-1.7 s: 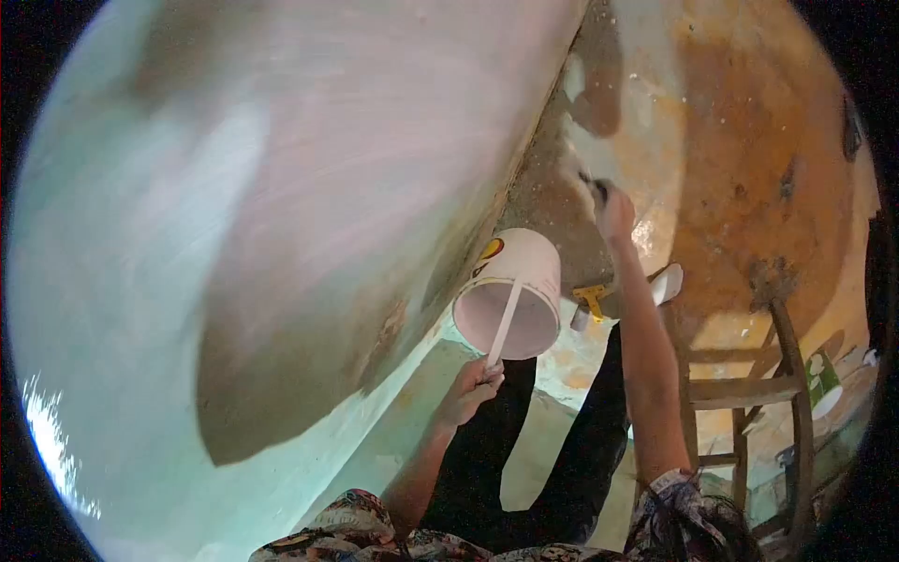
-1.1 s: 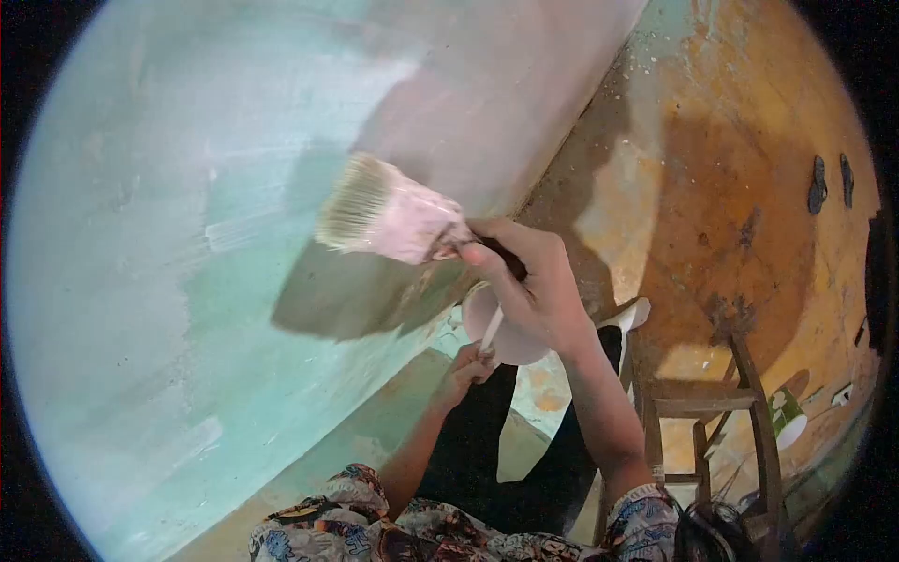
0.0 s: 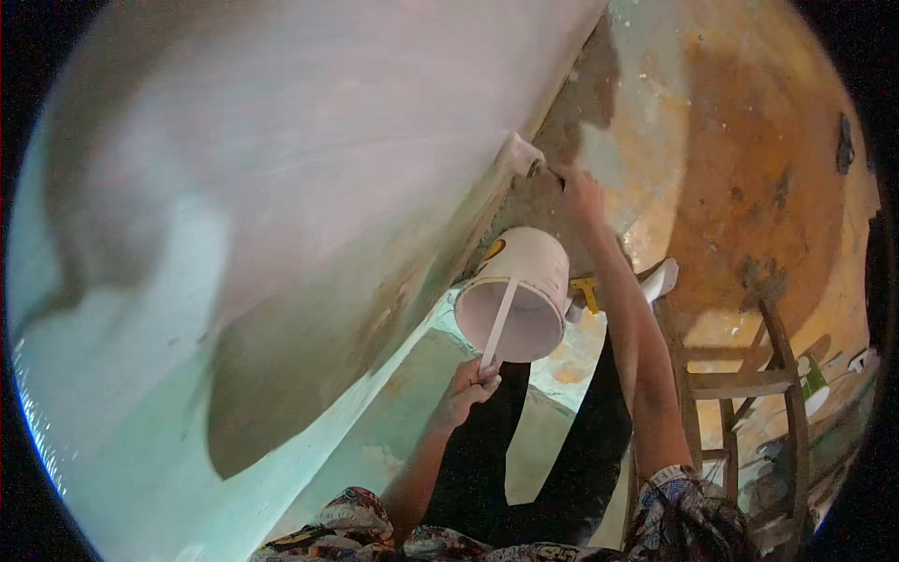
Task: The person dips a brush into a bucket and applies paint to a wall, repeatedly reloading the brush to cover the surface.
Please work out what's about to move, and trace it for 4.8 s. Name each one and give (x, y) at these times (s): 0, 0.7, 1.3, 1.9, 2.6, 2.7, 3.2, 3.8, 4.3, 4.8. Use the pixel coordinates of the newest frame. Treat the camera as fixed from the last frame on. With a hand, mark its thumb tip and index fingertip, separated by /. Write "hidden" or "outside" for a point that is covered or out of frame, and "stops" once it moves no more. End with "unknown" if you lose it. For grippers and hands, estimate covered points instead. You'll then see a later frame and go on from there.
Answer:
white paint bucket: (513, 295) (487, 333) outside outside outside outside outside hidden hidden hidden
wide paintbrush: (531, 162) (608, 242) (750, 374) hidden (120, 533) (110, 487) (413, 402) hidden hidden outside
left hand: (488, 386)/(483, 378) (474, 425)/(469, 412) outside outside outside stops
right hand: (546, 173)/(553, 171) (620, 259)/(621, 260) (764, 402)/(741, 411) unknown

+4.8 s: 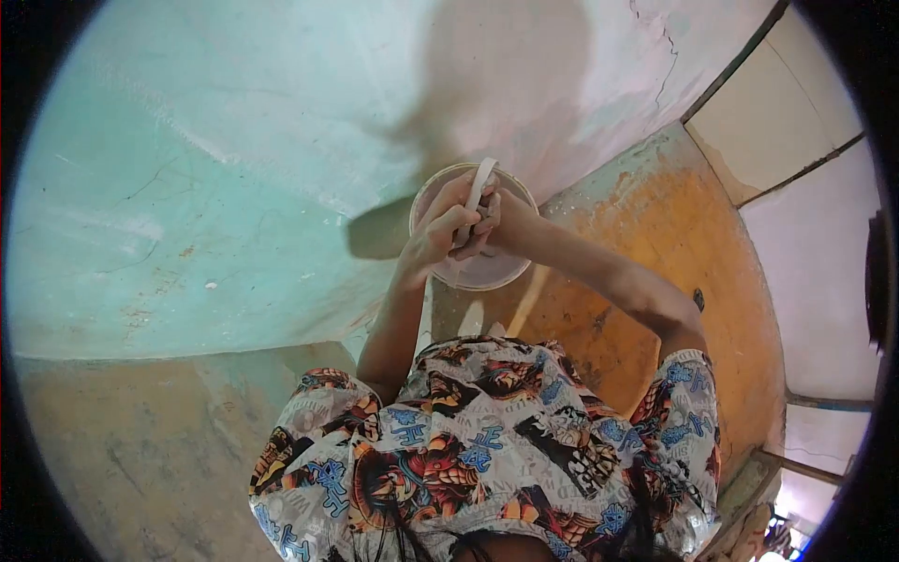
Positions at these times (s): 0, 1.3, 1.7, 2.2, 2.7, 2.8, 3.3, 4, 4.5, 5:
white paint bucket: (473, 228) (462, 253) (456, 246) (461, 249) (466, 247) stops
wide paintbrush: (485, 250) (513, 264) (510, 262) (525, 258) (532, 256) (533, 256) (533, 258) (533, 258) (525, 268) (527, 271)
left hand: (476, 216)/(490, 195) (455, 251)/(466, 235) (457, 246)/(459, 235) (460, 250)/(464, 235) (466, 245)/(471, 233) stops
right hand: (471, 228)/(471, 228) (548, 291)/(546, 279) (551, 291)/(548, 276) (562, 285)/(562, 272) (569, 287)/(568, 273) (570, 286)/(569, 273) (570, 288)/(570, 274) (571, 291)/(571, 277) (558, 293)/(558, 280) (556, 300)/(555, 282)

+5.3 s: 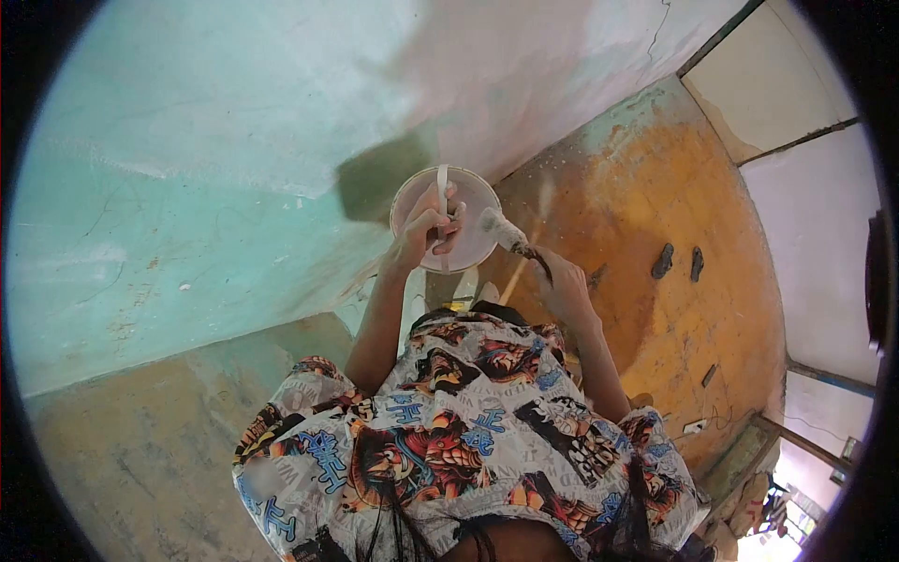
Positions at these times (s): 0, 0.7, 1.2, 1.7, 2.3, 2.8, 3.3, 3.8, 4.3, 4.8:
white paint bucket: (445, 218) (450, 217) (447, 217) (464, 219) (495, 222) (529, 223) (495, 249) (485, 226) (473, 243) (473, 254)
wide paintbrush: (511, 237) (520, 230) (517, 233) (511, 244) (529, 248) (566, 227) (520, 162) (504, 134) (487, 151) (473, 178)
left hand: (446, 219)/(451, 198) (446, 214)/(458, 194) (446, 216)/(457, 194) (454, 223)/(462, 201) (472, 220)/(473, 212) (522, 250)/(528, 241) (489, 271)/(491, 268) (496, 255)/(490, 253) (481, 270)/(483, 266) (473, 281)/(478, 275)
right hand: (539, 266)/(538, 249) (547, 265)/(545, 246) (543, 267)/(542, 247) (538, 274)/(539, 257) (555, 272)/(556, 262) (583, 252)/(582, 248) (535, 180)/(532, 177) (519, 151)/(518, 146) (502, 168)/(503, 162) (486, 194)/(487, 190)

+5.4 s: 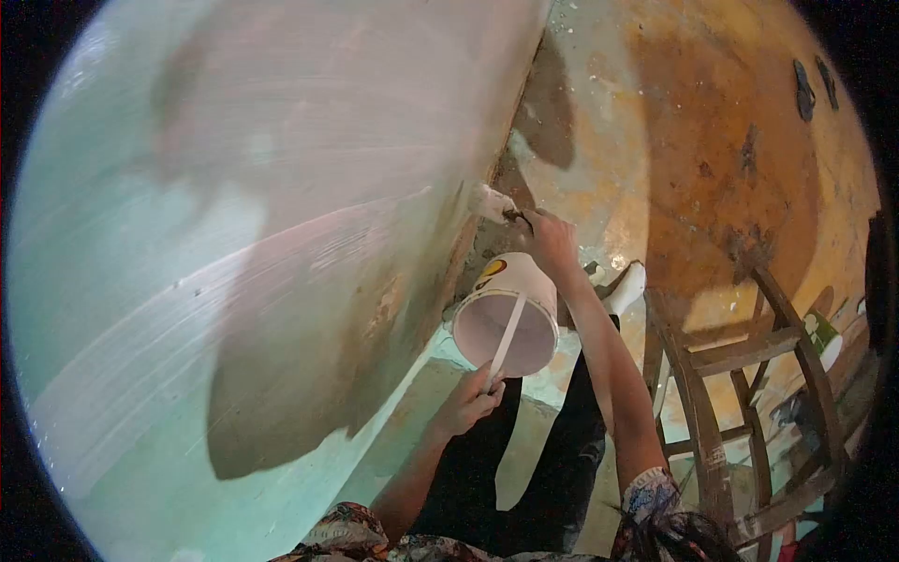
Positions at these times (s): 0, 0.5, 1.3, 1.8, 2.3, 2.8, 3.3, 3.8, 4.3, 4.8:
white paint bucket: (507, 315) (502, 301) (498, 300) (485, 346) (488, 355) (492, 363) (496, 313) (507, 290) (506, 287) (500, 295)
wide paintbrush: (499, 208) (503, 197) (490, 197) (429, 229) (250, 458) (191, 360) (482, 182) (505, 172) (536, 174) (475, 179)
left hand: (498, 399)/(503, 380) (500, 380)/(498, 367) (495, 379)/(499, 361) (498, 402)/(504, 383) unknown
right hand: (520, 221)/(526, 218) (518, 211)/(524, 210) (505, 214)/(506, 213) (464, 261)/(474, 259) (360, 517)/(339, 482) (293, 408)/(278, 364) (506, 199)/(508, 189) (519, 183)/(529, 185) (557, 193)/(558, 188) (518, 207)/(510, 186)

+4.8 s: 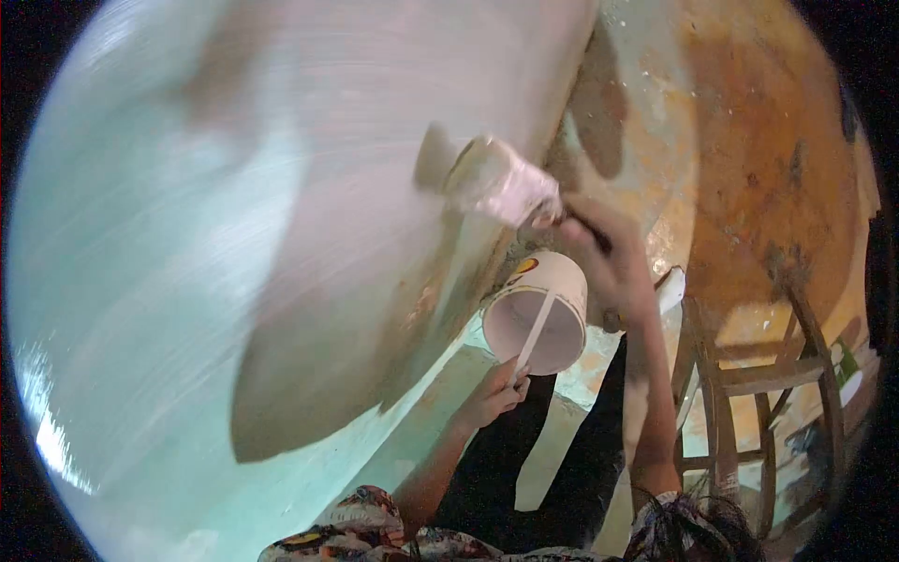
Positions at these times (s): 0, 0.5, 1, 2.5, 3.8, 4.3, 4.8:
white paint bucket: (535, 312) (536, 355) (499, 380) (551, 311) (501, 319) (511, 318) (494, 339)
wide paintbrush: (517, 192) (167, 544) (200, 344) (200, 470) (553, 206) (237, 479) (466, 248)
left hand: (520, 392)/(531, 372) (507, 446)/(516, 424) (497, 438)/(510, 414) (491, 410)/(491, 397) (483, 393)/(488, 376) (470, 414)/(470, 372) (473, 418)/(480, 398)
right hand: (564, 228)/(556, 202) outside/(201, 542) (270, 399)/(268, 346) (307, 503)/(287, 461) (574, 226)/(576, 222) (295, 510)/(279, 477) (502, 270)/(501, 258)

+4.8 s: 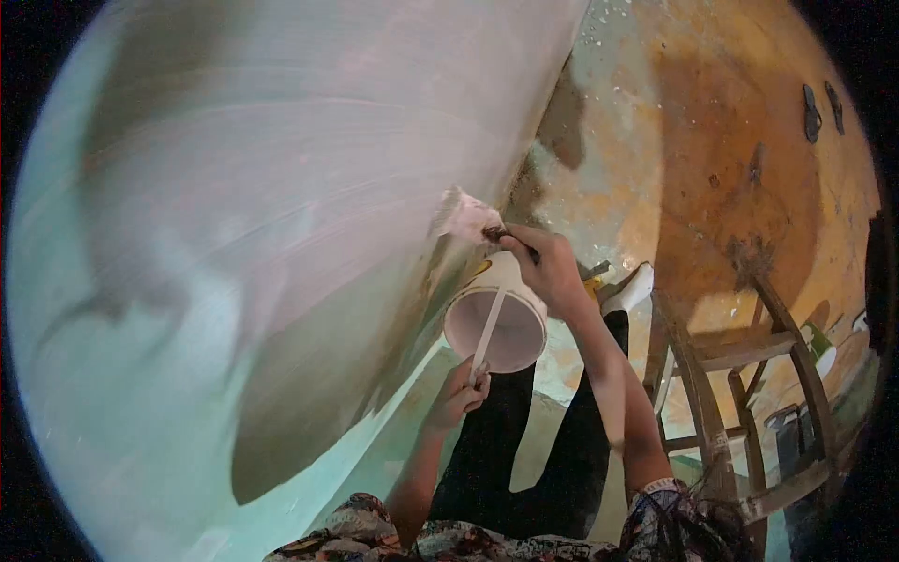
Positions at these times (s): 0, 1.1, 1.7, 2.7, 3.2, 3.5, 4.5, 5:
white paint bucket: (496, 313) (495, 318) (520, 312) (493, 302) (527, 276) (504, 304) outside outside
wide paintbrush: (475, 222) (478, 223) (145, 462) (528, 196) (151, 336) (457, 173) (663, 320) (666, 497)
left hand: (480, 393)/(485, 373) (487, 384)/(489, 367) (473, 412)/(478, 391) (477, 378)/(485, 350) (472, 401)/(477, 380) (482, 392)/(490, 362) outside outside
right hand: (509, 241)/(507, 232) (507, 251)/(517, 253) (295, 489)/(275, 438) (546, 211)/(548, 209) (312, 351)/(298, 279) (503, 195)/(496, 183) (678, 341)/(669, 343) (685, 521)/(677, 507)

